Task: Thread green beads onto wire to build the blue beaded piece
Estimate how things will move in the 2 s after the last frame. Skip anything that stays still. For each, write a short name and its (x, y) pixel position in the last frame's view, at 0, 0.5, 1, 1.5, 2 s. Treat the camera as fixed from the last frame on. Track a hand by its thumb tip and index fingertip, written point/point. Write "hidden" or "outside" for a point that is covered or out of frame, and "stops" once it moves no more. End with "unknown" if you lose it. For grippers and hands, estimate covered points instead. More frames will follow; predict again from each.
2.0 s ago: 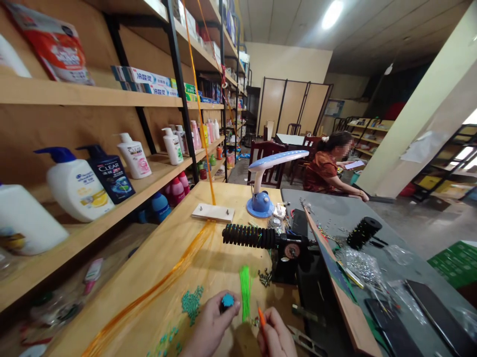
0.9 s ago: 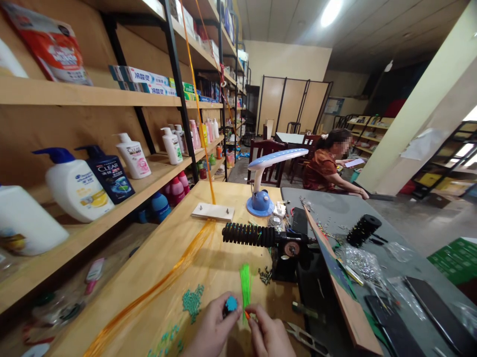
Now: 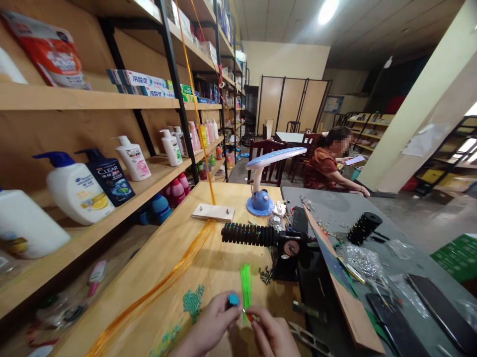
blue beaded piece: (233, 299) (234, 302) (234, 304) (234, 306) (236, 310)
right hand: (250, 320)/(241, 315) (252, 318)/(245, 316) (253, 319)/(249, 326) (252, 320)/(248, 328) (257, 325)/(255, 333)

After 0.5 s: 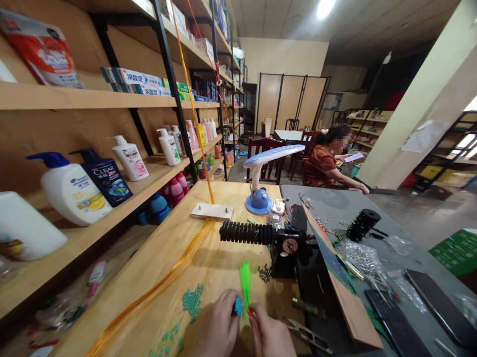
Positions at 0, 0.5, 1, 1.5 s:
orange-handled hook tool: (250, 312) (251, 313) (250, 316) (255, 322)
right hand: (251, 316)/(244, 314) (252, 317)/(248, 323) (251, 318)/(247, 325) (256, 323)/(254, 331)

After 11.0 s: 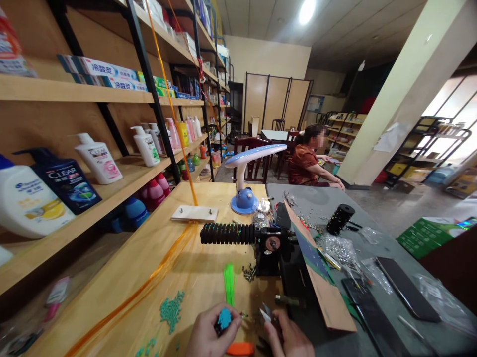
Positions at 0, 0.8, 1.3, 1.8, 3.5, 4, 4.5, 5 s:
blue beaded piece: (224, 318) (223, 313) (227, 318) (228, 318) hidden (218, 309) (215, 312) (213, 316)
metal thread snips: (268, 317) (278, 324) (284, 328) stops
green lighter: (288, 301) (267, 305) (249, 322) (249, 322) hidden hidden hidden (282, 298)
right hand: (271, 324)/(270, 318) (264, 304)/(257, 309) (245, 305)/(239, 337) (243, 312)/(237, 326) (276, 294)/(279, 296) (243, 311)/(236, 302) (241, 314)/(233, 314) (239, 317)/(231, 312)

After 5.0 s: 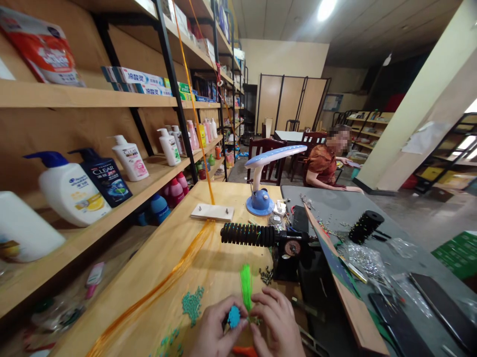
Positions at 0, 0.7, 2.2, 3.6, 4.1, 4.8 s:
blue beaded piece: (233, 316) (232, 314) (236, 318) (202, 343) outside (214, 339)
orange-handled hook tool: (244, 351) (244, 351) (244, 351) (249, 350) (272, 337) (301, 321)
left hand: (247, 319)/(245, 322) (251, 325)/(245, 322) (254, 319)/(247, 329) (209, 348)/(212, 354) outside (233, 329)/(232, 352)
right hand: (259, 321)/(252, 315) (255, 325)/(251, 328) (249, 317)/(249, 326) (255, 340)/(249, 334) unknown

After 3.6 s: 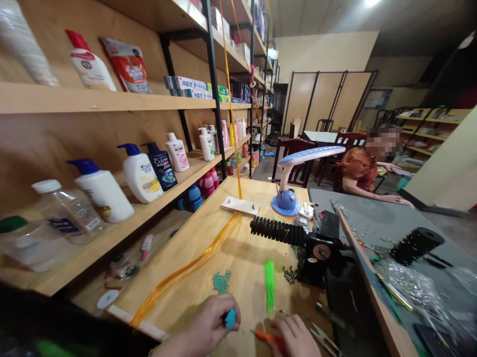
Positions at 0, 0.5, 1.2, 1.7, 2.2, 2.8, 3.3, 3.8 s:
blue beaded piece: (230, 318) (208, 332) (241, 318) (244, 316) (233, 318) (244, 310) (257, 306) (260, 301)
orange-handled hook tool: (271, 339) (295, 335) (326, 329) (345, 347) (345, 347) (345, 347) (345, 347) hidden
green lighter: (329, 314) (329, 314) (329, 314) (329, 314) (329, 314) (329, 314) (329, 314) (321, 309)
single green thread: hidden hidden hidden hidden (271, 293) (273, 304) (281, 316) hidden
left hand: (235, 325)/(238, 331) (196, 338)/(213, 343) (260, 314)/(256, 335) (269, 317)/(264, 333) (257, 317)/(255, 336) (265, 310)/(264, 325) (281, 314)/(276, 317) (280, 307)/(275, 312)

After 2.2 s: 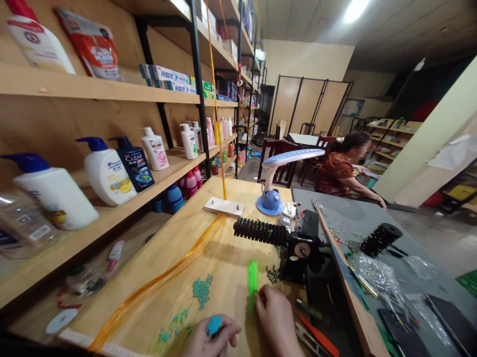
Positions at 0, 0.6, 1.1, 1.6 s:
blue beaded piece: (214, 325) (225, 315) (239, 309) (242, 303)
single green thread: (254, 294) (256, 306) (263, 317) hidden
left hand: (238, 321)/(237, 340) (247, 313)/(246, 327) (263, 315)/(259, 318) (262, 308)/(257, 313)
right hand: (261, 295)/(258, 302) (258, 293)/(264, 309) (265, 314)/(267, 328) (307, 312)/(297, 301)

